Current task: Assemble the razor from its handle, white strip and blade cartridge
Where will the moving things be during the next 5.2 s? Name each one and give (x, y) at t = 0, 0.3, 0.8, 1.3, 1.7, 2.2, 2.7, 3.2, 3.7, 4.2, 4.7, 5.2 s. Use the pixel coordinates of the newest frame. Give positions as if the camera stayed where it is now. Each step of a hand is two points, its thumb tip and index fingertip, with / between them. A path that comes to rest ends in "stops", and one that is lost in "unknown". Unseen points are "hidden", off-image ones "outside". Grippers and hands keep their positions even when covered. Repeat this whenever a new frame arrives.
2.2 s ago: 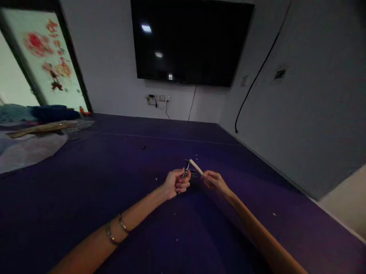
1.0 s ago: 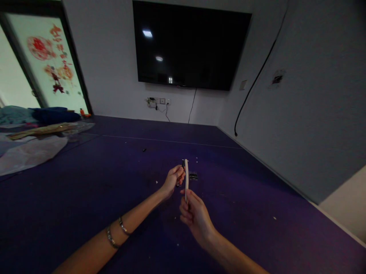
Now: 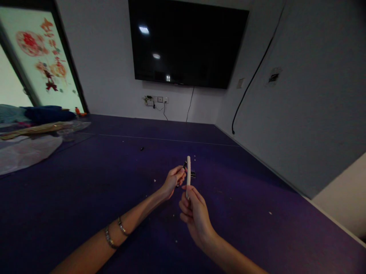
black and silver razor handle: (182, 172) (182, 173) (181, 172) (181, 171) (180, 171) (176, 175) (179, 179) stops
long white strip: (189, 178) (186, 181) (186, 179) (187, 181) (186, 180) (192, 150) (191, 167) (192, 166) (191, 167) (192, 167) stops
left hand: (186, 170)/(186, 173) (186, 169)/(186, 173) (185, 168)/(187, 172) (186, 168)/(184, 173) (184, 167)/(183, 172) (178, 167)/(181, 170) (181, 173)/(183, 174) stops
right hand: (187, 189)/(184, 192) (186, 189)/(182, 194) (185, 189)/(182, 194) (186, 188)/(182, 193) (185, 189)/(181, 193) (195, 158)/(193, 159) (196, 169)/(196, 174) (196, 167)/(195, 171) (195, 167)/(194, 170) (197, 168)/(196, 171) stops

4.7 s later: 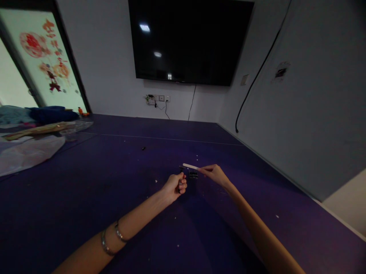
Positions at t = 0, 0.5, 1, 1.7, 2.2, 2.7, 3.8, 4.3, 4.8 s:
black and silver razor handle: (181, 182) (181, 182) (181, 171) (184, 171) (182, 170) (182, 170) (182, 171) (181, 169) (185, 170)
long white strip: (196, 168) (196, 168) (215, 150) (203, 167) (189, 189) stops
razor cartridge with green stripe: hidden hidden hidden hidden hidden hidden (194, 171) (194, 168) (191, 160)
left hand: (183, 174)/(185, 177) (183, 174)/(185, 176) (185, 166)/(187, 170) (189, 165)/(190, 168) (186, 164)/(188, 167) (187, 164)/(188, 167) (186, 166)/(187, 169) (185, 166)/(186, 168) (187, 171)/(186, 170)
right hand: (200, 169)/(199, 172) (200, 170)/(199, 172) (212, 154)/(211, 151) (201, 163)/(200, 171) (185, 183)/(190, 186) (186, 181)/(190, 186) (196, 171)/(193, 171) (198, 170)/(192, 166) (197, 163)/(191, 159)

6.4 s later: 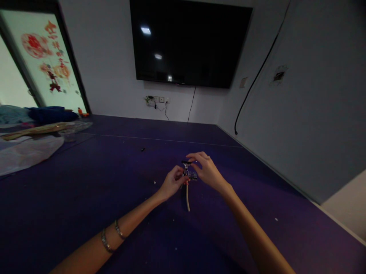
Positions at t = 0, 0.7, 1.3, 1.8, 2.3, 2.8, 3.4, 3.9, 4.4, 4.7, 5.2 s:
black and silver razor handle: (185, 174) (185, 175) (179, 165) (180, 166) (180, 181) (180, 183) stops
razor cartridge with green stripe: (187, 162) (187, 162) (181, 150) (177, 150) (180, 173) stops
left hand: (189, 177)/(184, 175) (190, 176)/(186, 175) (181, 161)/(184, 158) (177, 159)/(180, 160) (157, 156)/(160, 156) (158, 157)/(160, 156) (158, 158)/(160, 157) (150, 154)/(150, 152) (141, 152)/(140, 153) stops
right hand: (194, 164)/(186, 158) (195, 164)/(189, 159) (187, 171)/(184, 172) (180, 172)/(181, 179) (179, 183)/(183, 190) (179, 189)/(183, 189) (206, 171)/(209, 176) (205, 174)/(207, 173) stops

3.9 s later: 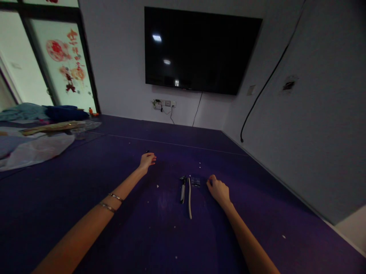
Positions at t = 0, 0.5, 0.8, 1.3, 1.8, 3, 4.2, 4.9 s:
dark razor cartridge: (148, 151) (148, 151) (148, 152) (147, 152) (157, 149) (196, 168) (195, 171) (198, 173)
left hand: (154, 156)/(155, 154) (146, 154)/(145, 154) (147, 153)/(144, 153) (148, 153)/(146, 153) (156, 150)/(157, 151) (193, 170)/(193, 169) (192, 166)/(192, 167) (194, 177)/(195, 170)
right hand: (209, 181)/(210, 180) (209, 181)/(210, 181) (209, 181)/(211, 181) (209, 181)/(210, 180) (209, 181)/(210, 181) (199, 170)/(199, 168) (198, 172)/(197, 172) (202, 173)/(201, 173)

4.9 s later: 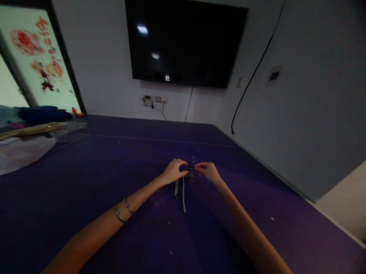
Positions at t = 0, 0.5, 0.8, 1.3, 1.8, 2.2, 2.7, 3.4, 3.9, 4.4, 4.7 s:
black and silver razor handle: (176, 187) (176, 187) (176, 187) (176, 187) (176, 187) (176, 187) (177, 185) (178, 171) (185, 170) (216, 183) (232, 189)
razor cartridge with green stripe: hidden hidden hidden hidden hidden hidden (177, 174) (178, 161) (187, 156) (211, 169) (223, 176)
dark razor cartridge: (190, 167) (191, 173) (190, 174) (190, 175) (190, 175) hidden hidden hidden hidden hidden hidden
left hand: (187, 171)/(188, 165) (189, 181)/(192, 172) (188, 180)/(191, 175) (188, 180)/(191, 178) (188, 181)/(191, 178) (187, 173)/(184, 171) (180, 188)/(173, 189) (179, 178)/(174, 182) (183, 177)/(178, 179) (189, 194)/(183, 196) (187, 195)/(182, 196)
right hand: (195, 167)/(194, 167) (194, 173)/(191, 173) (194, 174)/(190, 174) (194, 175)/(190, 176) (197, 173)/(194, 172) (201, 171)/(197, 170) (199, 173)/(196, 172) (193, 168)/(192, 167) (185, 168)/(186, 166) unknown

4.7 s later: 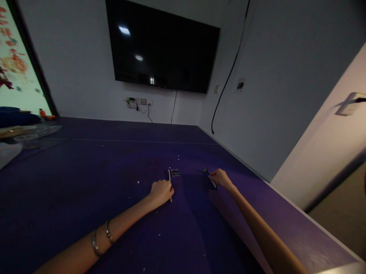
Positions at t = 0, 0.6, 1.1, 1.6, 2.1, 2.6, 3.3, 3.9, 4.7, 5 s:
long white strip: (170, 184) (172, 182) (196, 176) (221, 180) stops
clear cartridge tray: (176, 173) (176, 173) (176, 173) (175, 173) (175, 172) (193, 181) (225, 174) (224, 177) (222, 176) hidden
left hand: (173, 189)/(168, 191) (172, 187)/(169, 191) (187, 185)/(182, 184) (176, 175)/(174, 166) (175, 175)/(175, 167) (193, 186)/(192, 173) (181, 184)/(180, 178) (181, 185)/(181, 181) (181, 185)/(181, 180) (179, 182)/(179, 178)
right hand: (211, 178)/(210, 180) (191, 175)/(190, 170) (196, 170)/(194, 169) (219, 176)/(216, 177) (217, 175)/(216, 177) (198, 189)/(194, 173) (226, 178)/(224, 171) (229, 179)/(223, 171) (225, 175)/(221, 168) (208, 171)/(205, 166)

